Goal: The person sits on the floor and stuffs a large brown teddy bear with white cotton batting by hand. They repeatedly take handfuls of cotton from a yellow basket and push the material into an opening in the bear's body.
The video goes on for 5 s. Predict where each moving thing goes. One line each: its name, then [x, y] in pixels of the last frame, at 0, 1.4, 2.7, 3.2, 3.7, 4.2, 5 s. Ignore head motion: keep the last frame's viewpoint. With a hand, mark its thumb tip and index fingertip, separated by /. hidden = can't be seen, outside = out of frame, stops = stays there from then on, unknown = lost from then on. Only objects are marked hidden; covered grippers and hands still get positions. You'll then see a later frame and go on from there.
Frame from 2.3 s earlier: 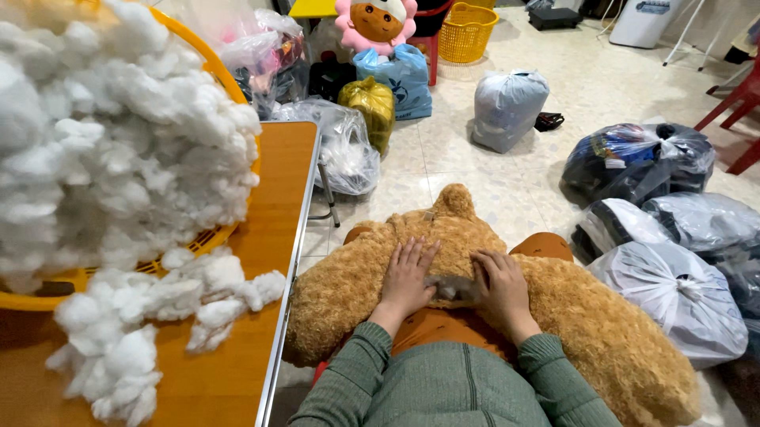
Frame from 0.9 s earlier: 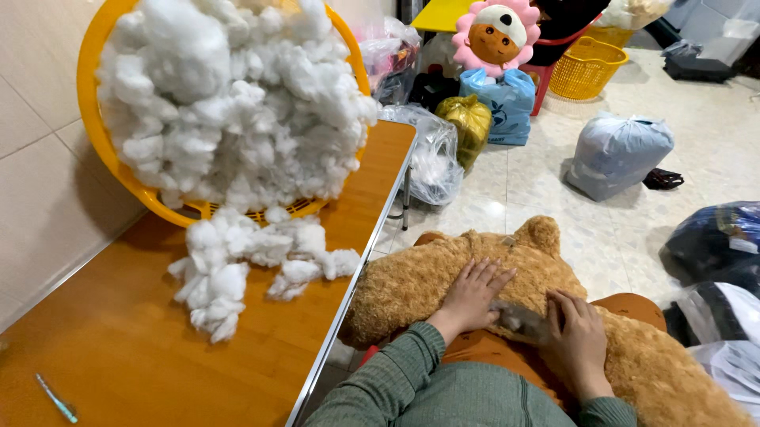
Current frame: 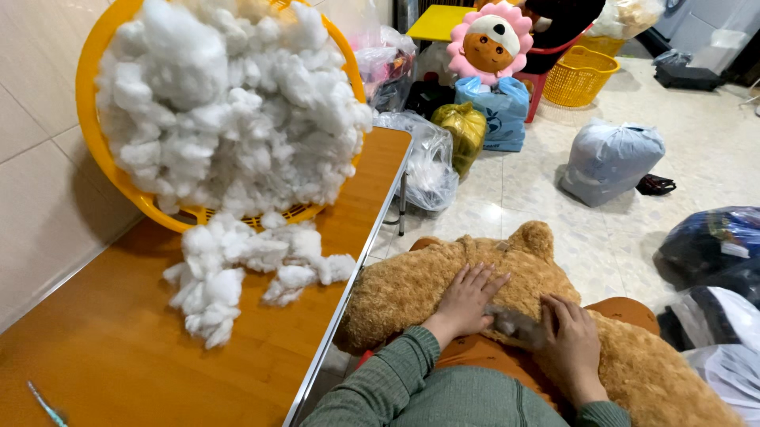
right hand: [544, 308]/[547, 298] [551, 313]/[552, 301] [532, 330]/[546, 287] [529, 333]/[544, 290] [527, 328]/[542, 286] stops

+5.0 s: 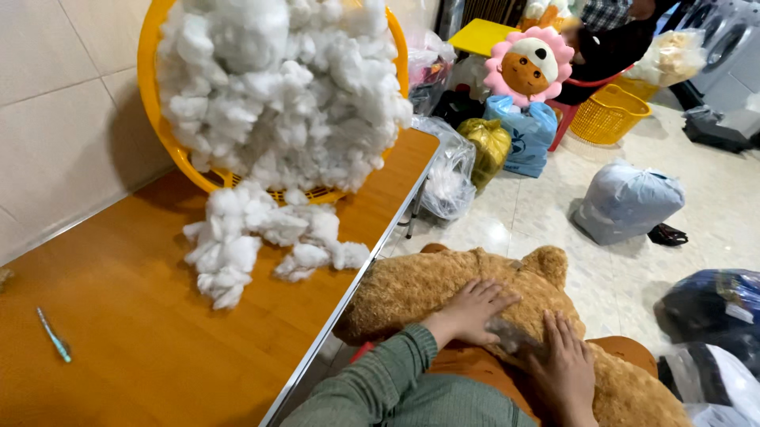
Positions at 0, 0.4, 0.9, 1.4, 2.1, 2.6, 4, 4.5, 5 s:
large brown teddy bear: [522, 316] [521, 310] [540, 328] [549, 332] [555, 340] [554, 340] [557, 340] [561, 343] [553, 342]
small white cotton tuft: [349, 255] [347, 252] [502, 332] [521, 361] [511, 355] [517, 355] hidden hidden hidden
left hand: [500, 342]/[521, 295] [355, 263]/[353, 250] [492, 329]/[500, 325] [513, 352]/[521, 339] [514, 349]/[531, 345] [502, 357]/[528, 356] [541, 322]/[556, 312] [539, 341]/[564, 317] [542, 321]/[544, 321]
right hand: [528, 350]/[549, 311] [527, 346]/[554, 310] [530, 357]/[556, 324] [542, 362]/[553, 343] [530, 376]/[543, 353] [554, 371]/[572, 343] [558, 354]/[578, 335] [561, 356]/[579, 328] [554, 354]/[583, 330]

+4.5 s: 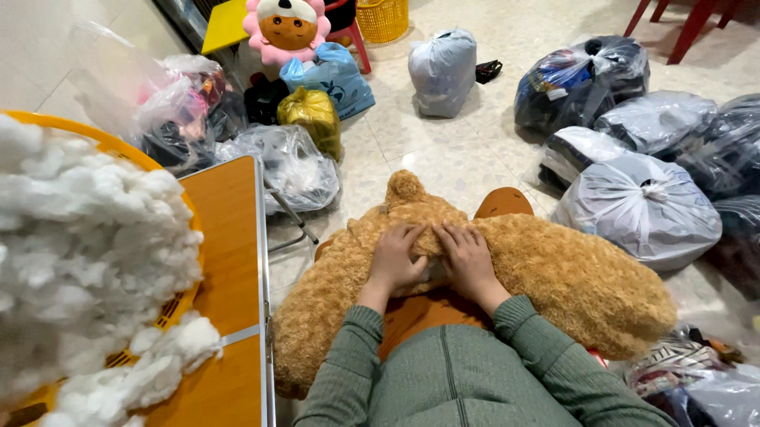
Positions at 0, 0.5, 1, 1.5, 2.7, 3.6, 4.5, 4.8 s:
large brown teddy bear: [436, 246] [436, 246] [430, 242] [421, 243] [418, 247] [418, 244] [411, 244] [409, 242]
left hand: [422, 258]/[423, 226] [420, 235]/[422, 233] [410, 264]/[399, 223] [372, 262]/[371, 234] [385, 271]/[371, 237] [377, 268]/[373, 235] [375, 270]/[374, 237] [384, 281]/[367, 242]

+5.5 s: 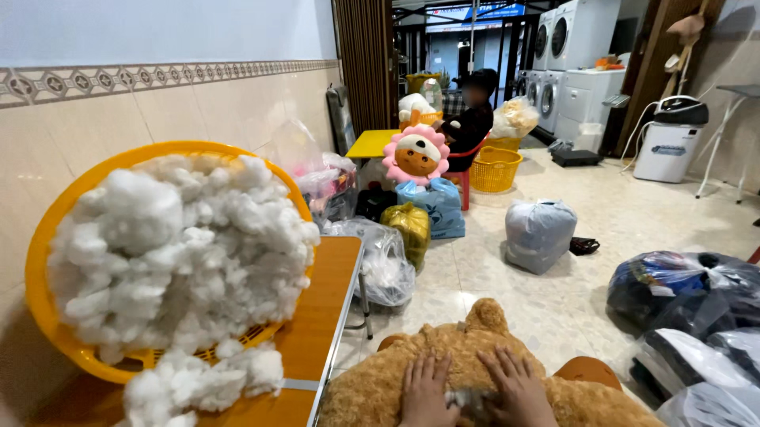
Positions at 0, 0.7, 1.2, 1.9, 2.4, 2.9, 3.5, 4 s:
large brown teddy bear: [475, 375] [476, 377] [475, 373] [478, 371] [488, 376] [494, 375] stops
white cotton clump: [258, 369] [258, 369] [258, 369] [256, 355] [391, 356] [481, 403] [475, 395] [464, 398]
left hand: [452, 397]/[442, 354] [445, 380]/[448, 346] [463, 403]/[448, 353] [287, 363]/[282, 356] [385, 370]/[385, 354] outside/[479, 402] [466, 405]/[446, 340] [434, 370]/[440, 333]
right hand: [481, 398]/[478, 348] [483, 396]/[481, 345] [484, 398]/[483, 347] [484, 395]/[485, 349] [493, 402]/[490, 354] [492, 415]/[481, 359] [490, 419]/[474, 370] [485, 417]/[474, 368]

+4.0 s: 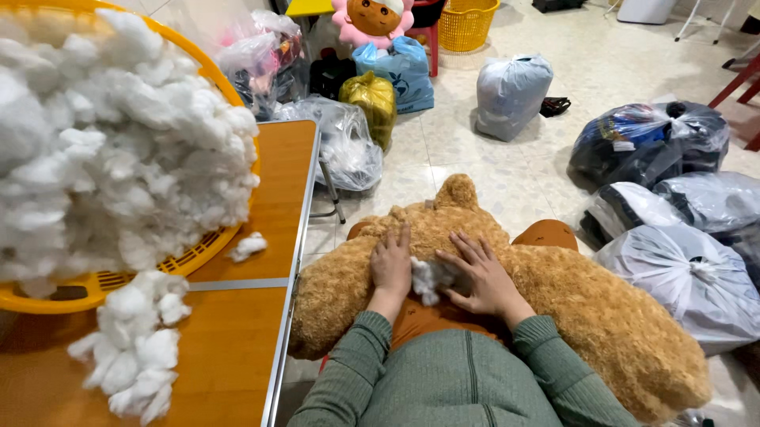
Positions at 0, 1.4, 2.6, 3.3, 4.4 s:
left hand: [400, 256]/[403, 221] [437, 294]/[411, 231] [427, 280]/[416, 231] [433, 289]/[415, 230] [421, 275]/[421, 233]

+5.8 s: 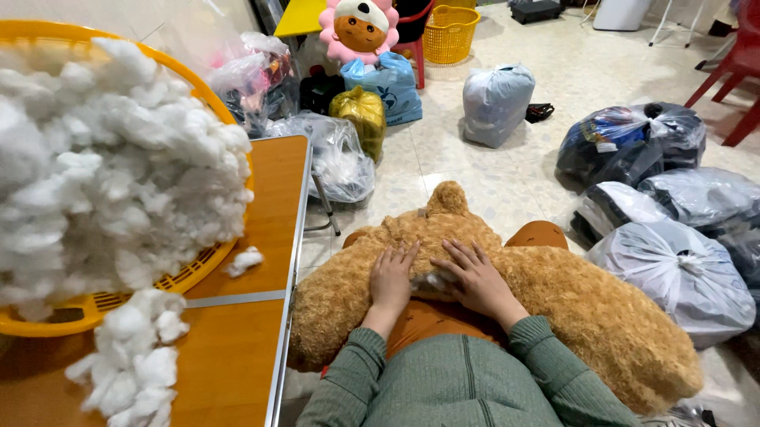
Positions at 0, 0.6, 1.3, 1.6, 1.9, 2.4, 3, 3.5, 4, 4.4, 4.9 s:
left hand: [405, 271]/[418, 239] [404, 268]/[412, 242] [406, 270]/[411, 237] [403, 269]/[411, 236] [422, 284]/[408, 241] [400, 263]/[405, 237] [423, 288]/[409, 239] [402, 269]/[417, 236] [396, 272]/[412, 236] [412, 285]/[408, 235] [394, 258]/[394, 229]

